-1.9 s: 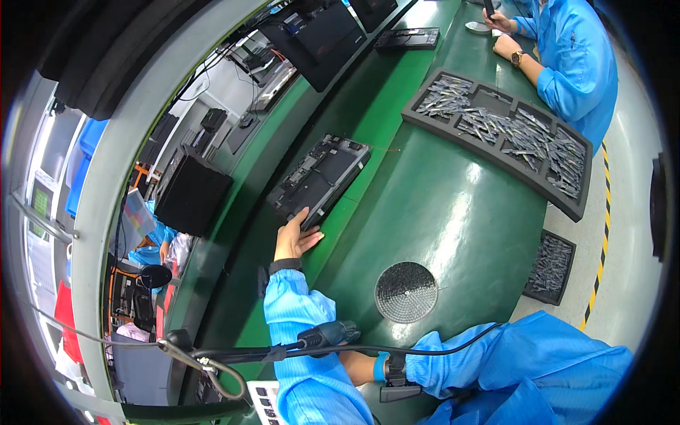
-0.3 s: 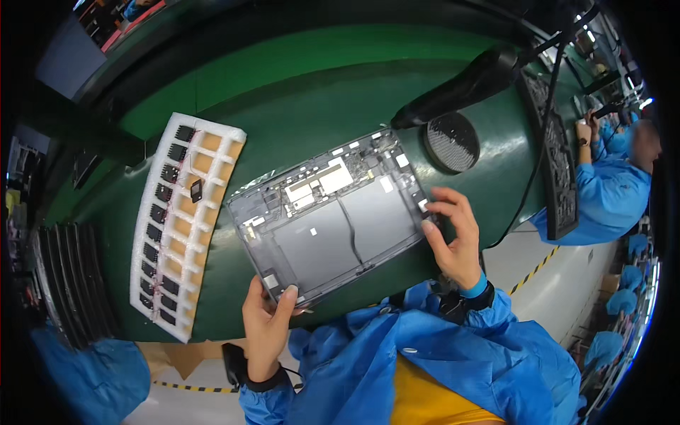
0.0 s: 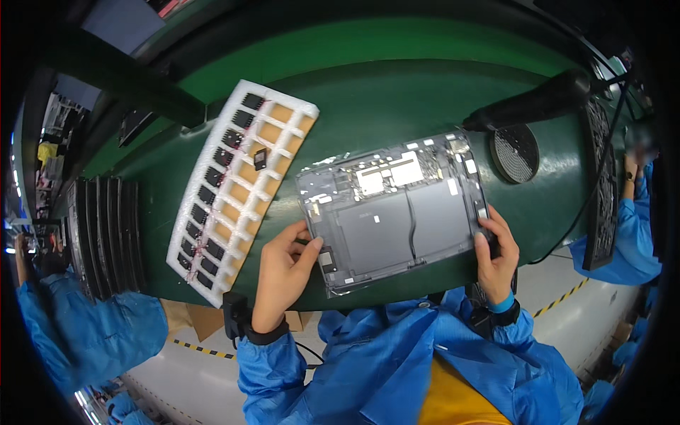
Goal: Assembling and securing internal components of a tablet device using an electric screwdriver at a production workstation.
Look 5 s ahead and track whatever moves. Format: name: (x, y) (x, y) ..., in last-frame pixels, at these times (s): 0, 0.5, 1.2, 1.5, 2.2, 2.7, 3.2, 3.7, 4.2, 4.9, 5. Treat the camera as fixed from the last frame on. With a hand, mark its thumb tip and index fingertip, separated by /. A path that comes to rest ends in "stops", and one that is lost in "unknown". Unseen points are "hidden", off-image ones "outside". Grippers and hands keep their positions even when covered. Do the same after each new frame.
open tablet chassis: (393, 212) (398, 216) (392, 220) (392, 220) (392, 220) (392, 220) (392, 220) (412, 211) (409, 219) stops
black electric screwdriver: (528, 103) (528, 103) (528, 103) (528, 103) (528, 103) (528, 103) (528, 103) (520, 65) (604, 139) (576, 127) (576, 126)
small black speaker module: (260, 159) (260, 159) (273, 180) (341, 207) (321, 212) (317, 215) (312, 217) hidden hidden hidden hidden
left hand: (319, 241)/(314, 224) (241, 196)/(232, 191) (250, 183)/(265, 183) (318, 222)/(328, 205) (312, 230)/(304, 247) (322, 232)/(311, 223) (319, 222)/(306, 227) (310, 211)/(293, 214) (308, 226)/(295, 210) (303, 229)/(292, 205) (305, 229)/(293, 205)
right hand: (479, 236)/(482, 220) (488, 233)/(487, 224) (491, 231)/(493, 217) (354, 213)/(345, 204) (323, 198)/(321, 190) (322, 202)/(323, 196) (374, 208)/(373, 200) (494, 67)/(508, 52) (570, 108)/(568, 96) (540, 111)/(546, 85) (540, 111)/(546, 86)

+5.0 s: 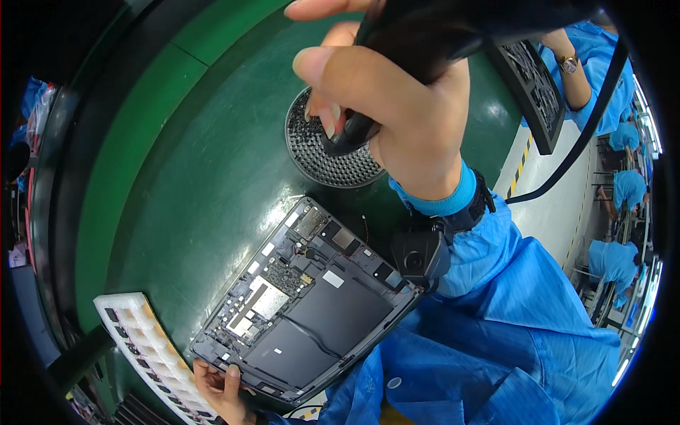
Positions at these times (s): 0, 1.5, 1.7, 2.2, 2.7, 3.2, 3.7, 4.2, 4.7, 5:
open tablet chassis: (301, 301) (294, 319) (291, 317) (288, 319) (299, 323) (289, 315) (299, 326) (302, 313) (313, 300) (314, 297)
black electric screwdriver: (436, 42) outside outside outside outside outside (497, 173) (505, 62) (549, 64) (539, 66)
left hand: (237, 367)/(213, 353) (251, 340)/(246, 353) (252, 342)/(245, 354) (251, 345)/(244, 355) (254, 342)/(246, 351) (248, 341)/(224, 331) (247, 349)/(207, 321) (246, 349)/(199, 317) (239, 360)/(191, 329) (239, 361)/(194, 335)
right hand: (323, 87)/(304, 15) outside/(130, 402) (164, 421)/(129, 393) outside/(143, 397) outside/(117, 373) outside/(94, 384) unknown

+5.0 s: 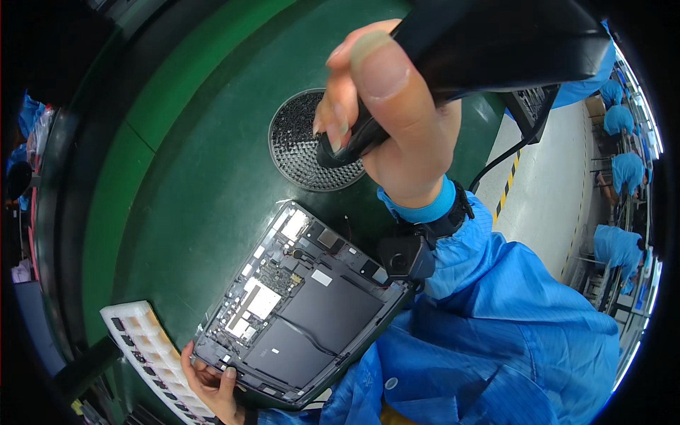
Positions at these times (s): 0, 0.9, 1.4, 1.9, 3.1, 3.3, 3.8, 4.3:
open tablet chassis: (294, 306) (297, 304) (287, 331) (275, 347) (264, 361) (264, 362) (263, 365) (275, 347)
black electric screwdriver: (457, 64) (411, 70) (426, 86) outside outside outside outside outside
left hand: (233, 366)/(192, 343) (234, 368)/(189, 342) (247, 363)/(196, 330) (257, 372)/(197, 332) (260, 370)/(196, 332) (257, 369)/(195, 332) (258, 373)/(201, 335) (256, 369)/(196, 330)
right hand: (410, 48)/(340, 45) (412, 56)/(328, 63) (515, 23)/(430, 8) unknown

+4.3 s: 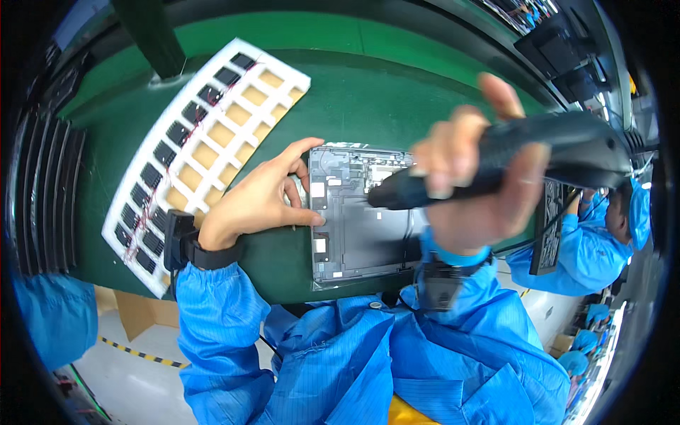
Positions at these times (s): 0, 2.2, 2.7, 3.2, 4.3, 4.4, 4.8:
open tablet chassis: (377, 218) (380, 258) (386, 256) (375, 267) (368, 264) (369, 266) (373, 254)
black electric screwdriver: (510, 159) hidden hidden (543, 195) (549, 182) (547, 184) (549, 178)
left hand: (313, 225)/(321, 145) (302, 247)/(286, 184) (304, 243)/(282, 174) (281, 261)/(266, 192) (285, 261)/(268, 188) (283, 265)/(270, 196) (293, 253)/(281, 183)

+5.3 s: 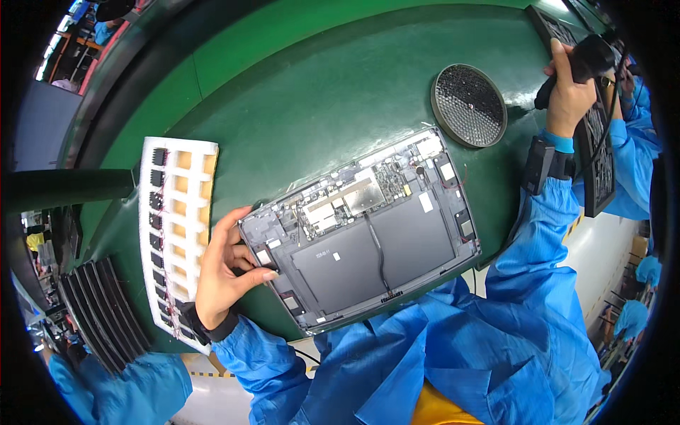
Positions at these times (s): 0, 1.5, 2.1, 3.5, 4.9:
left hand: (277, 276)/(247, 207) (287, 189)/(291, 182) (247, 192)/(249, 186) (205, 182)/(210, 178) (283, 282)/(272, 294)

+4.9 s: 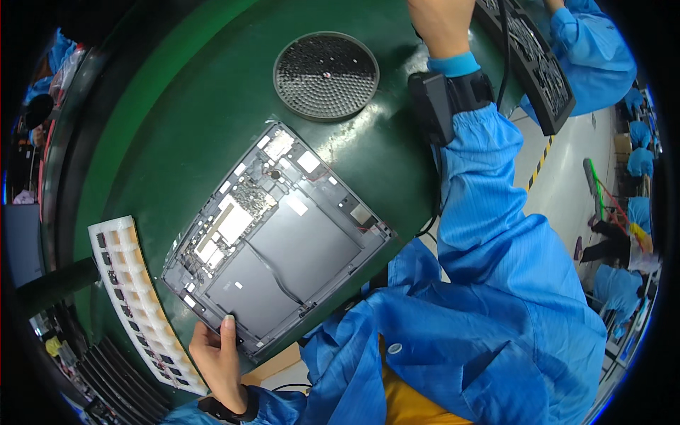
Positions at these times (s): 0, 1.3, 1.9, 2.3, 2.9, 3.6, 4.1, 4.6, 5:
open tablet chassis: (271, 242) (264, 245) (254, 244) (250, 244) (133, 77) (119, 91) stops
black electric screwdriver: hidden hidden outside outside outside outside outside outside (350, 13)
left hand: (226, 318)/(225, 330) (204, 321)/(197, 308) (210, 324)/(197, 301) (208, 326)/(191, 302) (103, 124)/(115, 127) unknown
right hand: outside outside outside outside outside outside outside (387, 31)/(420, 8) (360, 85)/(373, 72)

